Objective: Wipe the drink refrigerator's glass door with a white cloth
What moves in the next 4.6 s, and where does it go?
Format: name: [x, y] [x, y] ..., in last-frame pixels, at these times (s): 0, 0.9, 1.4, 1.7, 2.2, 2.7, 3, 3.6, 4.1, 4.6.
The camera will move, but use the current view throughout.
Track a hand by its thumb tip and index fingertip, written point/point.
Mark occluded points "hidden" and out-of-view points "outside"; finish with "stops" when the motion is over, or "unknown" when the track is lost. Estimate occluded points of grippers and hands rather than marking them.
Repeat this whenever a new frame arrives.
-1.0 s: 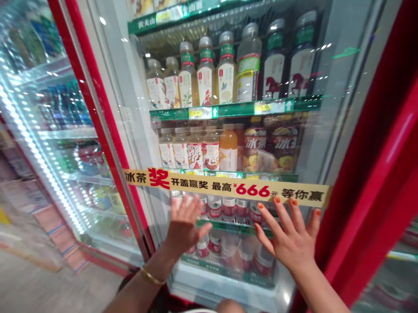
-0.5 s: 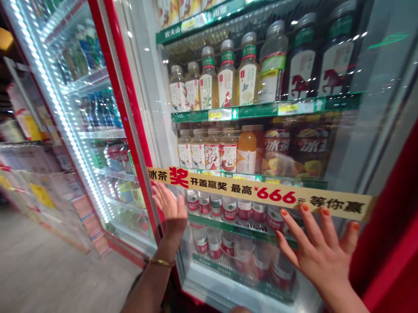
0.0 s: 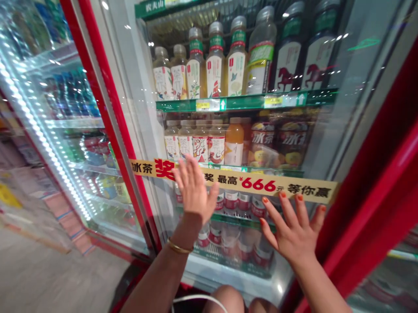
white cloth: [191, 174] [169, 183] [185, 197] [170, 186] [189, 171] [205, 175] [202, 205] [155, 202] [174, 197] [204, 198]
left hand: [220, 192]/[198, 170] [192, 191]/[170, 175] [203, 205]/[188, 186] [199, 193]/[178, 178] [217, 191]/[198, 168] [228, 192]/[212, 169] [218, 218]/[219, 205] [184, 208]/[167, 192] [195, 208]/[177, 193] [223, 209]/[211, 190]

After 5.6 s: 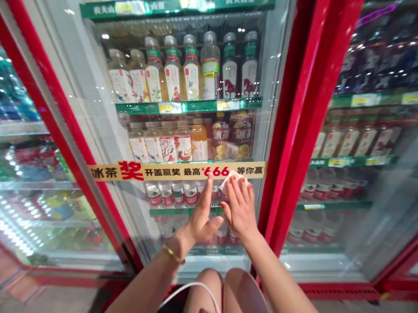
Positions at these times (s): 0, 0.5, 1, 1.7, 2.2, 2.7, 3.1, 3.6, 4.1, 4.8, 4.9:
white cloth: [231, 183] [236, 207] [250, 177] [211, 198] [207, 177] [249, 147] [254, 200] [251, 220] [228, 212] [208, 205] [223, 173]
left hand: [218, 212]/[207, 183] [178, 187]/[169, 169] [178, 187]/[171, 170] [179, 186]/[171, 169] [179, 185]/[171, 169] [179, 186]/[171, 170] [179, 187]/[171, 170] [179, 187]/[171, 170] [180, 188]/[170, 170] [157, 191]/[153, 173] [147, 188]/[143, 168]
right hand: [228, 200]/[237, 182] [214, 217]/[224, 197] [215, 199]/[233, 177] [208, 221]/[203, 190] [201, 212]/[197, 176] [209, 182]/[231, 152] [220, 213]/[239, 198] [221, 224]/[248, 218] [202, 226]/[224, 211] [189, 230]/[193, 203] [191, 205]/[205, 180]

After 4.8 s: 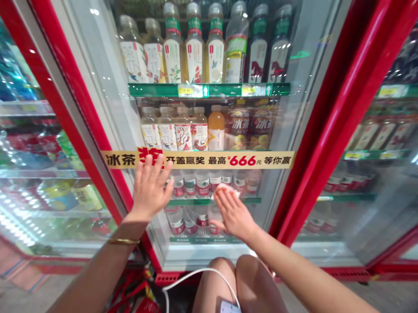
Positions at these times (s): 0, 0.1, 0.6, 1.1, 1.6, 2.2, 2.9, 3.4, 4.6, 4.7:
white cloth: [226, 192] [244, 160] [209, 165] [207, 176] [259, 182] [252, 184] [251, 211] [263, 214] [303, 106] [257, 129]
left hand: [175, 178]/[173, 158] [164, 175]/[160, 153] [163, 174]/[156, 155] [164, 174]/[156, 156] [164, 174]/[156, 156] [163, 174]/[155, 154] [162, 177]/[154, 158] [163, 177]/[152, 152] [169, 165]/[168, 144] [182, 156]/[187, 134]
right hand: [207, 217]/[211, 191] [209, 192]/[225, 167] [183, 202]/[191, 173] [180, 208]/[189, 182] [223, 197]/[247, 180] [224, 201]/[248, 185] [227, 219]/[241, 201] [239, 223]/[258, 203] [249, 145]/[275, 106] [234, 166]/[248, 127]

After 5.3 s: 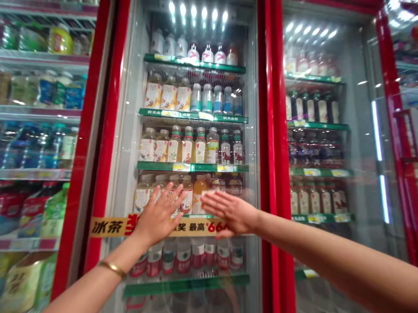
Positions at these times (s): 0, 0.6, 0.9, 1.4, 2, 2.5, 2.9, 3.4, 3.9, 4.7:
white cloth: [214, 200] [239, 152] [242, 176] [250, 150] [235, 127] [229, 147] [228, 124] [239, 116] [250, 94] [210, 118]
left hand: [183, 211]/[188, 191] [177, 209]/[173, 188] [177, 209]/[172, 188] [178, 209]/[173, 188] [178, 201]/[175, 181] [195, 138]/[196, 116] [195, 139]/[195, 117] [196, 139]/[196, 118] [166, 131]/[163, 109] [160, 154]/[154, 130]
right hand: [213, 228]/[201, 194] [219, 186]/[231, 155] [223, 199]/[237, 165] [229, 173]/[248, 144] [215, 148]/[232, 120] [216, 161]/[226, 130] [214, 133]/[229, 108] [218, 133]/[233, 109] [217, 103]/[235, 88] [183, 148]/[193, 121]

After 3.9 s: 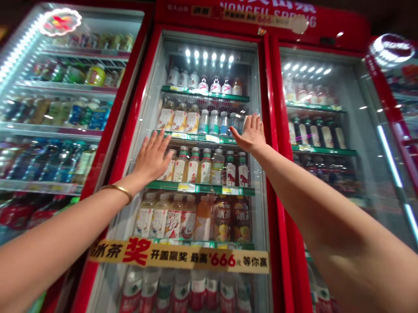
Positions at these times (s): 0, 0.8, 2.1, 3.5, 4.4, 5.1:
white cloth: [252, 123] [214, 144] [221, 165] outside outside [248, 309]
left hand: [173, 154]/[172, 135] [165, 176]/[162, 154] [162, 184]/[161, 163] outside/[148, 307] outside/[147, 309] outside/[147, 310]
right hand: [221, 130]/[238, 117] [188, 171]/[199, 145] [199, 187]/[211, 161] outside outside outside/[245, 309]

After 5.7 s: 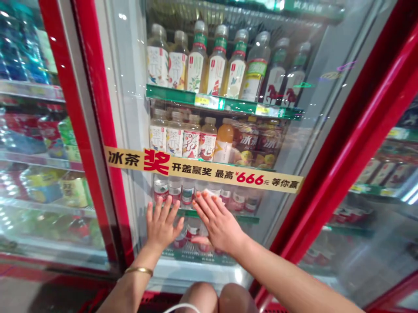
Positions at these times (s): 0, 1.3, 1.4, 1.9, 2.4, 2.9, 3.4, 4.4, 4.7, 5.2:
white cloth: [207, 198] [266, 162] [219, 195] [194, 185] [188, 182] [220, 211] [222, 213] [231, 206] [231, 179] [235, 173]
right hand: [197, 229]/[201, 193] [226, 189]/[255, 159] [207, 221]/[217, 187] [183, 210]/[186, 177] [175, 211]/[177, 179] [202, 226]/[219, 204] [205, 229]/[221, 203] [207, 223]/[219, 198] [204, 201]/[227, 176] [206, 189]/[235, 165]

